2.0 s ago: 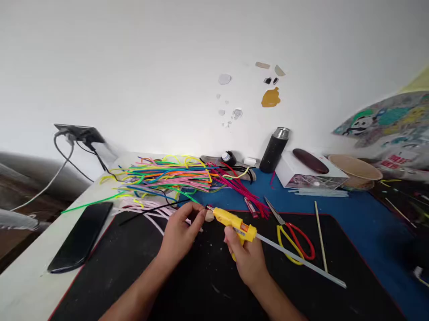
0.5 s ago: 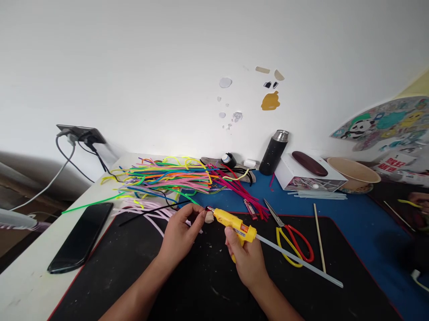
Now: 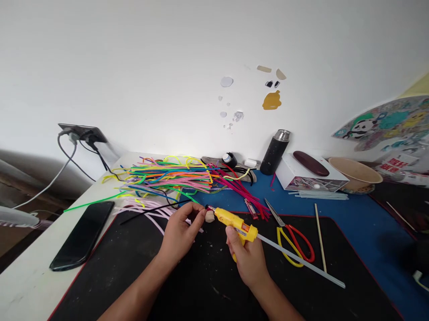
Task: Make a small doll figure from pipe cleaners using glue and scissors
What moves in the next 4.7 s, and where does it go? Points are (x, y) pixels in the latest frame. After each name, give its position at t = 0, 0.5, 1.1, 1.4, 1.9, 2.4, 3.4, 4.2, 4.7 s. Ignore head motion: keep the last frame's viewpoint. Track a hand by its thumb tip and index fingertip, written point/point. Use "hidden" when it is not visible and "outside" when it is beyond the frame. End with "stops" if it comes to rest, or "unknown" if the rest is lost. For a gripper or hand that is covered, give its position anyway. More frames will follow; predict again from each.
yellow hot glue gun: (236, 226) (235, 226) (236, 225) (236, 225) (236, 225) (235, 225) (236, 220) (229, 232) (222, 232)
tiny black pipe cleaner piece: (206, 208) (206, 208) (206, 207) (206, 208) (206, 208) (206, 208) (196, 200) stops
left hand: (205, 210)/(204, 217) (206, 209)/(204, 217) (206, 210)/(204, 218) (207, 210)/(205, 218) (206, 210)/(204, 218) (206, 211)/(204, 217) (195, 203)/(194, 212) stops
right hand: (227, 226)/(230, 245) (226, 226)/(229, 245) (228, 226)/(229, 244) (229, 224)/(230, 243) (228, 225)/(231, 244) (226, 226)/(229, 244) (228, 222)/(230, 225) (237, 242)/(235, 230) (226, 231)/(226, 221)

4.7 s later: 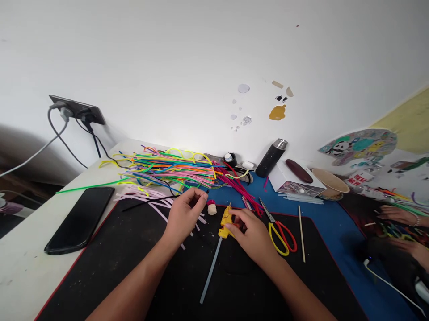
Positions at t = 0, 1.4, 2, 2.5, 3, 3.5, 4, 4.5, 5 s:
cream and magenta pipe cleaner doll: (212, 208) (224, 201) (222, 204) stops
tiny black pipe cleaner piece: (207, 193) (213, 199) (215, 202) (214, 203) (215, 204) (215, 204) hidden hidden hidden
left hand: (207, 194)/(205, 202) (212, 202)/(209, 206) (213, 205)/(211, 209) stops
right hand: (229, 223)/(228, 214) (220, 207)/(226, 196) (219, 211)/(224, 198) (219, 210)/(223, 200) stops

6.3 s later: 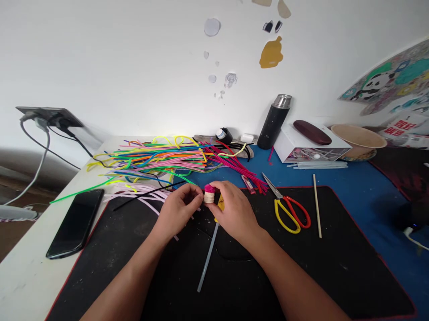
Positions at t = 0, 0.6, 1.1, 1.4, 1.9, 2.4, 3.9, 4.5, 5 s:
left hand: (204, 194)/(202, 198) (204, 194)/(204, 196) (202, 192)/(204, 192) (202, 193)/(205, 193) (204, 192)/(206, 192) (205, 190)/(206, 187) (207, 193)/(209, 191) stops

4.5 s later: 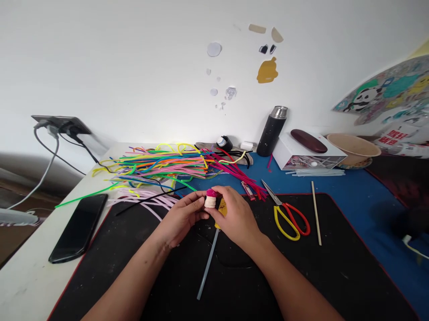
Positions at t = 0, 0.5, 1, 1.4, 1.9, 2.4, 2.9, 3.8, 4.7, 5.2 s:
cream and magenta pipe cleaner doll: (210, 199) (212, 199) (205, 196) (200, 191) (201, 191) (201, 192) (201, 192) (208, 199) stops
left hand: (207, 198)/(210, 196) (210, 200)/(211, 195) (210, 200)/(209, 192) (204, 195)/(202, 188) (204, 196)/(202, 188) (204, 196)/(203, 188) (205, 197)/(203, 188) (212, 206)/(210, 196) (202, 195)/(198, 201) (204, 198)/(200, 203)

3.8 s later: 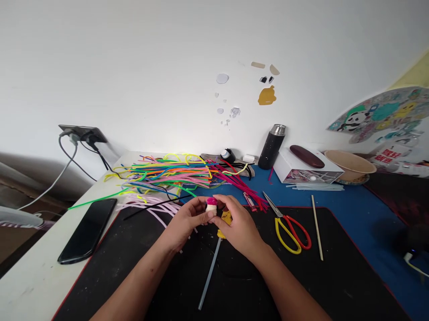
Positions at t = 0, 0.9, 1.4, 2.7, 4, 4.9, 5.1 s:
left hand: (216, 212)/(214, 204) (207, 202)/(203, 208) (209, 205)/(204, 210) (210, 204)/(206, 210) (213, 213)/(207, 199) stops

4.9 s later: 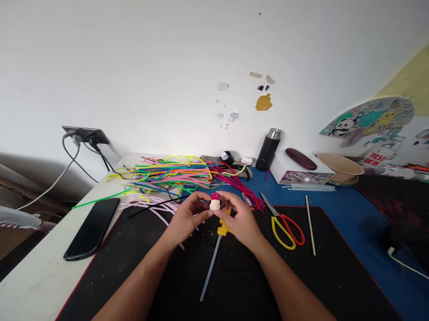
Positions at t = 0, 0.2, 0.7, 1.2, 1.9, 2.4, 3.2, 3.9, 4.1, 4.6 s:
left hand: (215, 211)/(210, 201) (215, 210)/(209, 201) (215, 210)/(213, 194) (213, 207)/(207, 192) (216, 212)/(213, 197) stops
right hand: (216, 210)/(215, 194) (216, 210)/(216, 194) (217, 210)/(215, 194) (221, 203)/(219, 197) (220, 202)/(220, 206) (220, 203)/(220, 208) (220, 203)/(221, 208) (220, 201)/(220, 205) (221, 200)/(220, 198) (215, 211)/(214, 193)

